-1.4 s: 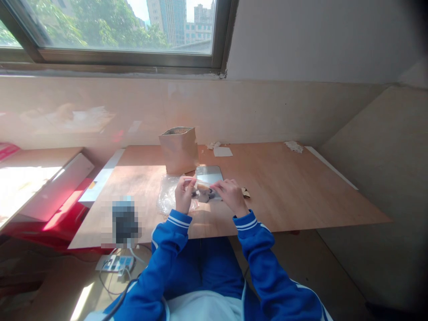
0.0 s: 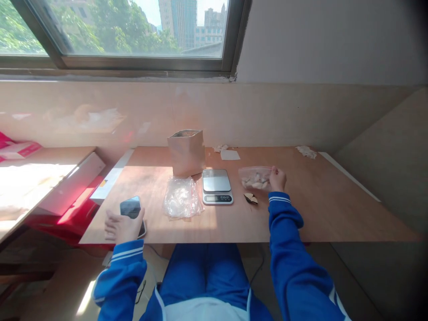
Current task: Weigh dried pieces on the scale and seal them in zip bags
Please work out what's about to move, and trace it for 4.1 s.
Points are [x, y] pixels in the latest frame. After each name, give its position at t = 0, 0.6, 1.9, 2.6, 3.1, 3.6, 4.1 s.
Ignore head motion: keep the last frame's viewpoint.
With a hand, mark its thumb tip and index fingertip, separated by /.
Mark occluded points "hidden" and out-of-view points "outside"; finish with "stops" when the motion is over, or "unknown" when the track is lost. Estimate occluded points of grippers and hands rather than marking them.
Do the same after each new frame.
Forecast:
tan dried slice with dark edge: [251, 197] [250, 197] [218, 174] stops
round black dried piece: hidden hidden [246, 196] [242, 195] [229, 183] stops
black smartphone: [133, 217] [131, 216] [119, 216] stops
left hand: [145, 206]/[108, 210] [143, 214]/[111, 214] [179, 216]/[176, 208] [179, 216]/[178, 207] [179, 216]/[178, 208] [173, 180]/[171, 170] [184, 142]/[184, 144]
right hand: [274, 166]/[269, 172] [248, 201]/[252, 194] [223, 178]/[220, 176] [241, 196]/[240, 191] [226, 183]/[226, 180] [250, 207]/[246, 204] [249, 208]/[243, 204]

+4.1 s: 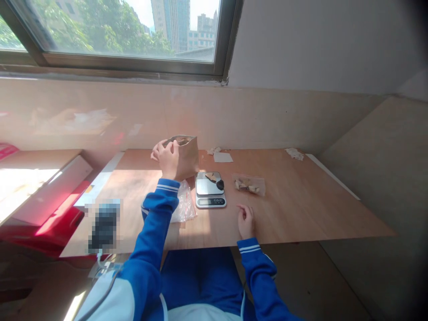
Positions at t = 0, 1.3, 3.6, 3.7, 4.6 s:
brown paper pouch with red label: [183, 158] [185, 178] [182, 177] stops
left hand: [176, 145]/[177, 147] [180, 195]/[183, 188] [170, 190]/[172, 184] stops
right hand: [241, 210]/[236, 207] [182, 179]/[177, 183] unknown

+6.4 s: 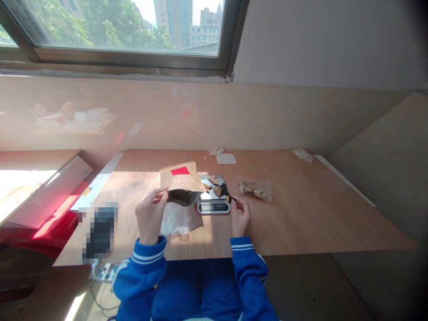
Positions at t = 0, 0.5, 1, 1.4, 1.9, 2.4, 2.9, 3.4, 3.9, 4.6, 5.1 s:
clear zip bag for dark dried pieces: [181, 218] [181, 218] [181, 218] [181, 218] [184, 209] [181, 208] [186, 198] [188, 192] [190, 196] [185, 196] [186, 196]
brown paper pouch with red label: [181, 183] [181, 183] [181, 177] [175, 160] [173, 157] stops
round black dried piece: [223, 188] [223, 188] [223, 188] [223, 188] [223, 188] [223, 188] [223, 188] [223, 192] [223, 188] [185, 195] [185, 194]
handful of brown dried slices: [214, 190] [214, 190] [214, 190] [214, 190] [214, 190] [214, 190] [214, 190] [214, 190] [214, 190] [204, 190] [203, 185]
left hand: [166, 194]/[167, 189] [166, 194]/[166, 190] [164, 176]/[164, 171] [159, 152]/[154, 146] [177, 190]/[175, 191] [187, 208]/[185, 214] [175, 194]/[171, 205] [181, 191]/[177, 203] [186, 195]/[183, 206] [176, 193]/[176, 206] [175, 194]/[176, 206]
right hand: [234, 201]/[234, 199] [212, 197]/[208, 197] [233, 209]/[225, 206] [233, 209]/[226, 206] [234, 209]/[226, 207] [204, 216]/[202, 212] [209, 197]/[209, 195] [219, 191]/[220, 186] [211, 186]/[210, 180] [201, 192]/[199, 184] [205, 184]/[204, 185]

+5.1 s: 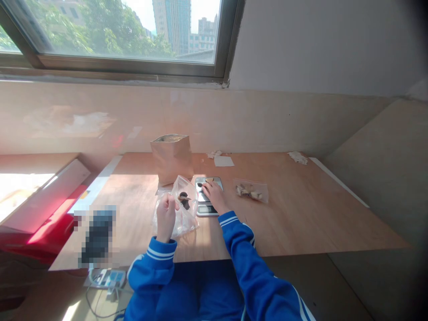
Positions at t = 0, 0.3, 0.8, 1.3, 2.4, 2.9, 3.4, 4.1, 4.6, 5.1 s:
clear zip bag for dark dried pieces: [184, 197] [184, 197] [187, 202] [189, 207] [185, 203] [188, 205] [189, 206] [199, 214] [202, 221] [204, 218]
tan dried slice with dark edge: [211, 183] [211, 183] [211, 183] hidden [210, 181] [193, 189] hidden hidden hidden hidden
handful of brown dried slices: [201, 187] [198, 190] [193, 208] [191, 211] [186, 206] [189, 208] [191, 210] [202, 220] [203, 230] [204, 227]
left hand: [173, 197]/[174, 208] [176, 197]/[176, 209] [177, 199]/[178, 211] [179, 198]/[182, 212] [174, 201]/[175, 211] [179, 199]/[182, 216] [178, 201]/[183, 214] [185, 204]/[186, 208] [181, 202]/[189, 211] [182, 202]/[190, 212]
right hand: [204, 187]/[202, 187] [201, 185]/[203, 189] [193, 191]/[197, 197] [192, 186]/[195, 194] [217, 186]/[210, 182] [197, 192]/[193, 191] [193, 192]/[191, 195] [209, 205]/[199, 202] [227, 200]/[212, 200] [230, 201]/[217, 213]

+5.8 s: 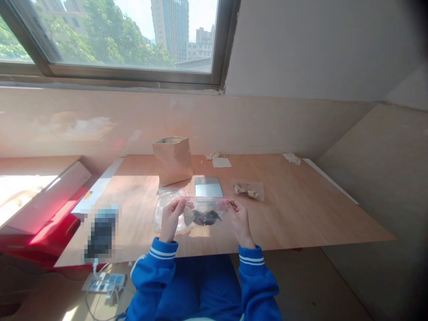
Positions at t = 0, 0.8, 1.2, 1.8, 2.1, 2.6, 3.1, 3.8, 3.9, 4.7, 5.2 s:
left hand: [185, 200]/[189, 200] [188, 199]/[193, 204] [189, 198]/[194, 201] [194, 201]/[195, 202] [193, 202]/[194, 202] [194, 202]/[194, 202] [196, 203]/[196, 203] [201, 206]/[200, 207] [201, 205]/[200, 206] [206, 207]/[204, 207] [206, 206]/[205, 207]
right hand: [226, 199]/[221, 202] [231, 196]/[224, 200] [224, 199]/[220, 199] [226, 199]/[222, 201] [225, 199]/[222, 202] [219, 201]/[216, 202] [219, 201]/[218, 202] [214, 205]/[213, 206] [214, 205]/[213, 206] [212, 204]/[210, 207] [206, 205]/[206, 206]

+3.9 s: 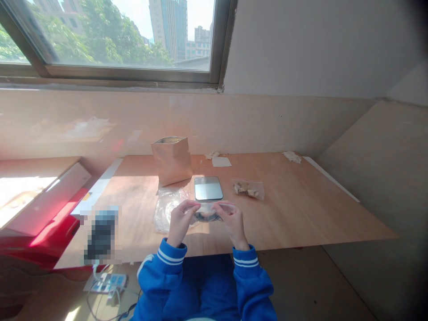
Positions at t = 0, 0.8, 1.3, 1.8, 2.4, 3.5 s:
clear zip bag for dark dried pieces: [206, 213] [208, 212] [207, 212] [209, 213] [208, 215] [252, 201]
handful of brown dried slices: [206, 217] [208, 217] [208, 217] [207, 217] [209, 222] [251, 204]
left hand: [201, 205]/[200, 206] [206, 207]/[204, 207] [205, 206]/[204, 208] [205, 206]/[203, 208] [194, 199]/[202, 207] [163, 151]/[159, 141]
right hand: [214, 205]/[213, 206] [212, 204]/[210, 207] [206, 205]/[206, 206] [215, 203]/[207, 210] [232, 200]/[217, 213] [265, 195]/[275, 193]

